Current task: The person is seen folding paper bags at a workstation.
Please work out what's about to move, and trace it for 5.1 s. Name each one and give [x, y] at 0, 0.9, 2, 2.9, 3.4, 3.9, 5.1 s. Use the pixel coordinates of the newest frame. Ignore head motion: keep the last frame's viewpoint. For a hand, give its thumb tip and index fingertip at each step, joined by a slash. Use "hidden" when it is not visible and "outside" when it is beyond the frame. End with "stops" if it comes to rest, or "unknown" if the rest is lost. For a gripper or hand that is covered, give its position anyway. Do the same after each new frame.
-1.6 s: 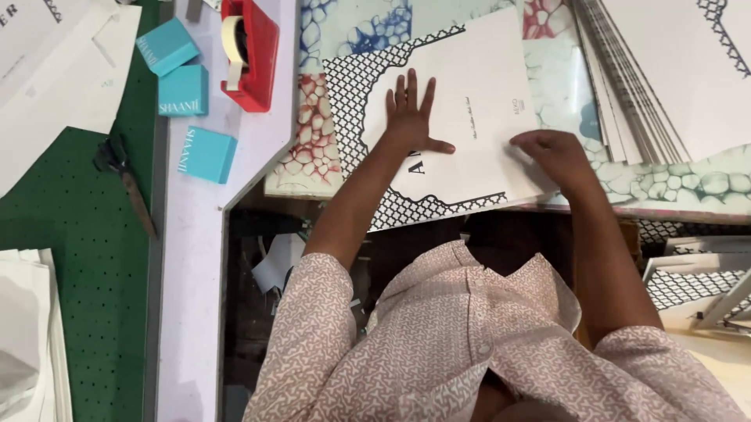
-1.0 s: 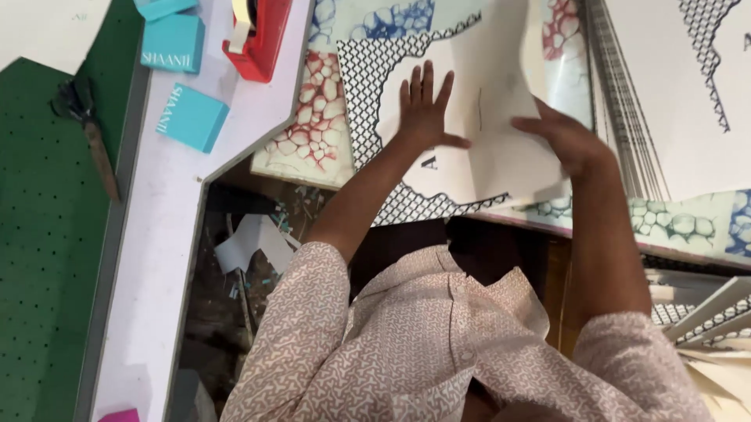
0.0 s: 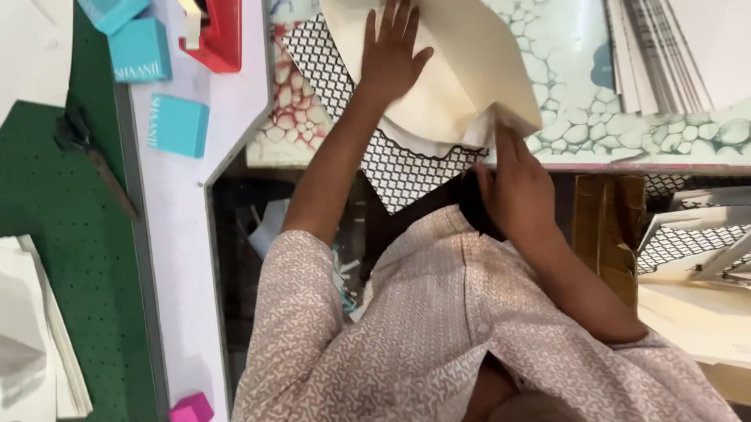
white AMBER paper bag with black lattice print: [422, 100] [408, 111] [418, 105] [435, 112] [438, 92] [454, 105] [440, 152]
left hand: [434, 53]/[417, 10] [440, 126]/[437, 93] [493, 189]/[493, 159] [473, 182]/[473, 167] [449, 159]/[455, 132] [455, 162]/[456, 85] [442, 31]/[433, 27]
right hand: [471, 172]/[487, 148] [477, 175]/[479, 161] [511, 171]/[498, 145] [514, 175]/[512, 153] [508, 152]/[508, 127] [503, 153]/[495, 71] [472, 142]/[475, 126]

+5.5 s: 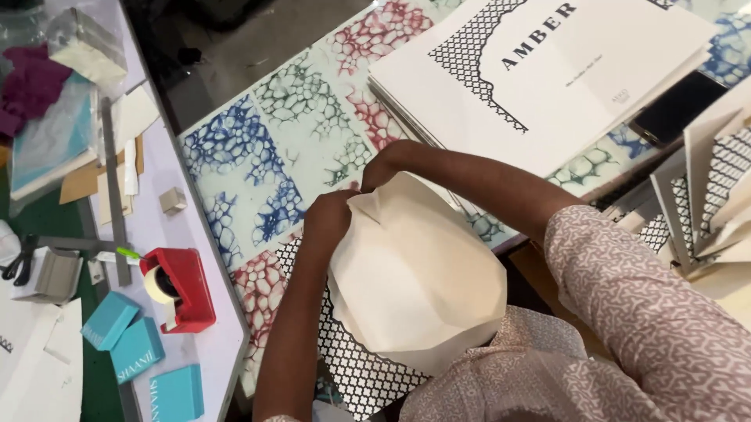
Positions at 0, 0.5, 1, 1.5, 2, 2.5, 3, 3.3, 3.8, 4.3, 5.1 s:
white AMBER paper bag with black lattice print: [399, 287] [401, 298] [405, 291] [409, 282] [407, 277] [401, 283] [403, 281] [388, 294] [421, 398] [434, 406] outside
left hand: [348, 204]/[355, 193] [374, 217]/[360, 192] [370, 209]/[350, 207] [367, 212]/[360, 210] [358, 206]/[360, 204] [392, 247]/[349, 220] [345, 220]/[335, 217] [321, 244]/[316, 233] [394, 346]/[382, 326] [426, 375]/[413, 375] [421, 403]/[398, 394]
right hand: [360, 186]/[362, 177] [392, 212]/[381, 184] [386, 190]/[385, 181] [396, 191]/[402, 188] [382, 217]/[385, 178] [397, 226]/[389, 199] [382, 207]/[378, 196] [362, 219]/[368, 202] [409, 341]/[409, 320] [465, 358]/[456, 349] [453, 381]/[448, 361]

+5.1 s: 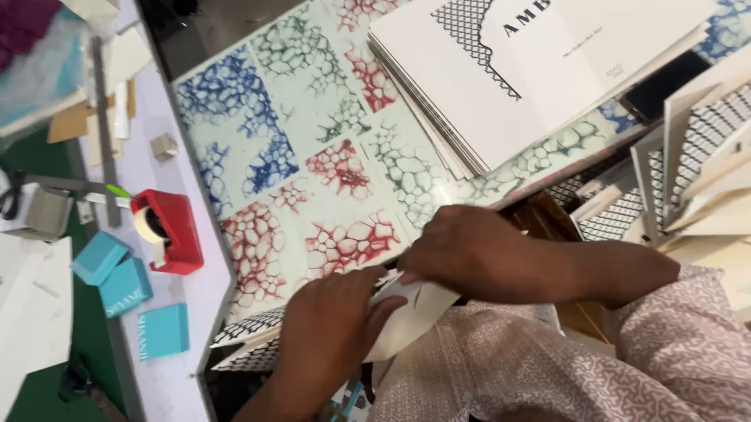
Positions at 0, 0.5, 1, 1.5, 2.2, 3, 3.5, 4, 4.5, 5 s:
white AMBER paper bag with black lattice print: [381, 311] [392, 309] [397, 232] [395, 232] [363, 218] [371, 219] [370, 212] [376, 206] [369, 211] [369, 223]
left hand: [391, 295]/[370, 286] [389, 292]/[374, 286] [366, 188]/[350, 166] [351, 176]/[339, 173] [297, 189]/[299, 191] [343, 170]/[309, 178] [358, 177]/[323, 173] [372, 170]/[343, 162] [357, 161]/[334, 141] [347, 168]/[341, 156]
right hand: [420, 275]/[418, 259] [423, 265]/[412, 250] [400, 169]/[395, 146] [426, 184]/[428, 153] [402, 230]/[401, 220] [404, 220]/[381, 199] [403, 219]/[381, 201] [406, 217]/[387, 197] [433, 182]/[440, 153] [432, 207]/[434, 179]

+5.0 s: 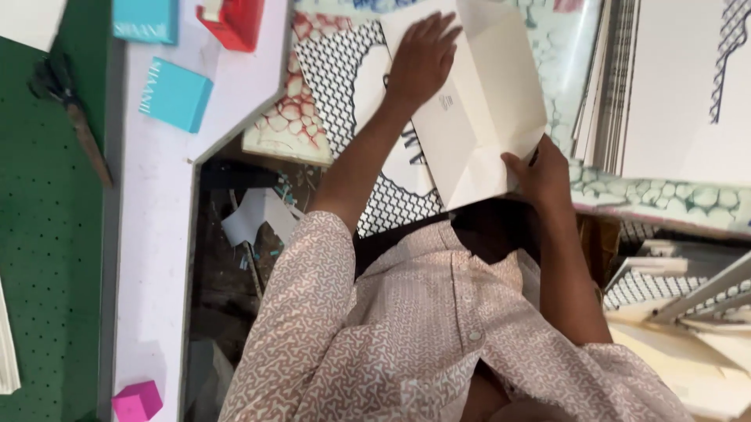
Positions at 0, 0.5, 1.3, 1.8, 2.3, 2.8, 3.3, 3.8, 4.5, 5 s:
white AMBER paper bag with black lattice print: [428, 123] [416, 105] [405, 86] [410, 111] [392, 106] [589, 85] outside outside [690, 348] [690, 348]
white AMBER paper bag with black lattice print: [692, 88] [692, 88] [692, 88] [692, 88] [692, 88] [692, 88] [692, 88] [692, 88] [542, 135] [451, 100]
right hand: [504, 157]/[529, 128] [477, 120]/[502, 71] unknown

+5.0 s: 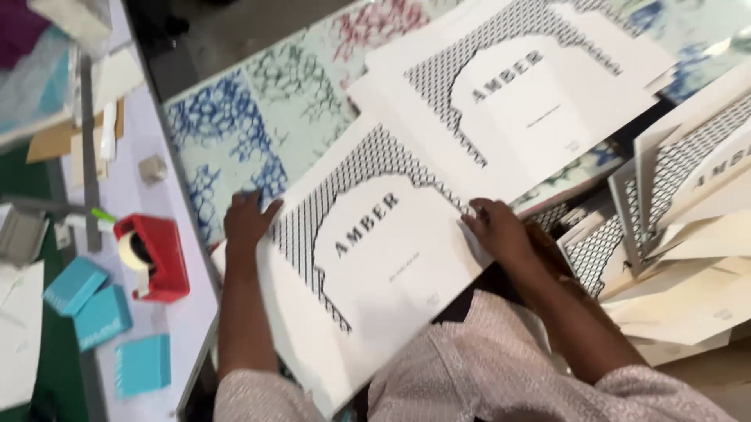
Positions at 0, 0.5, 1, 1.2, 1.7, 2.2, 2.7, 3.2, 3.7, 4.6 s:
white AMBER paper bag with black lattice print: [370, 252] [377, 236] [354, 242] [339, 253] [309, 289] [348, 268] [293, 251] [298, 156] [329, 144] [247, 247]
white AMBER paper bag with black lattice print: [516, 100] [517, 67] [542, 62] stops
left hand: [283, 199]/[256, 185] [267, 189]/[258, 189] [278, 247]/[284, 257] [359, 408]/[337, 356] outside [353, 421]/[314, 381] [323, 327]/[301, 316] [401, 332]/[410, 313] [399, 324]/[382, 338] [406, 375]/[374, 323]
right hand: [464, 218]/[472, 202] [533, 118]/[555, 94] [438, 164]/[458, 123] [358, 313]/[339, 265] [324, 408]/[357, 347] [345, 405]/[369, 338] [414, 333]/[431, 275] [413, 220]/[420, 208] [392, 350]/[397, 308] [397, 302]/[378, 275]

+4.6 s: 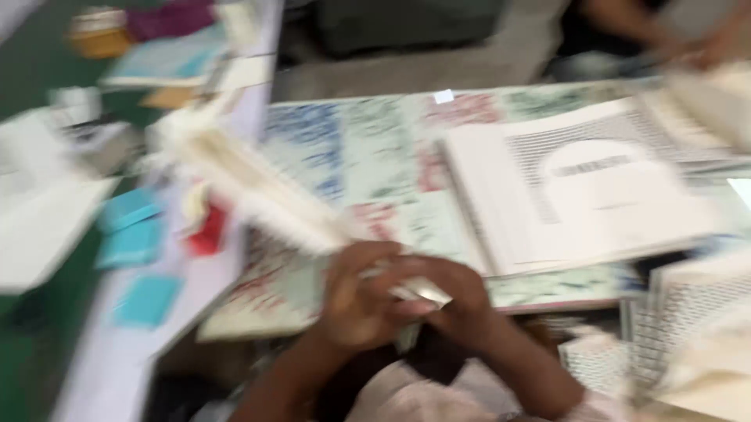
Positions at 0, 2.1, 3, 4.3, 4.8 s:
white AMBER paper bag with black lattice print: [293, 211] [395, 246] [373, 247] [372, 243] [377, 251]
right hand: [408, 297]/[408, 263] [492, 325]/[490, 295] [427, 273]/[436, 242] [437, 272]/[455, 249] [462, 263]/[465, 254]

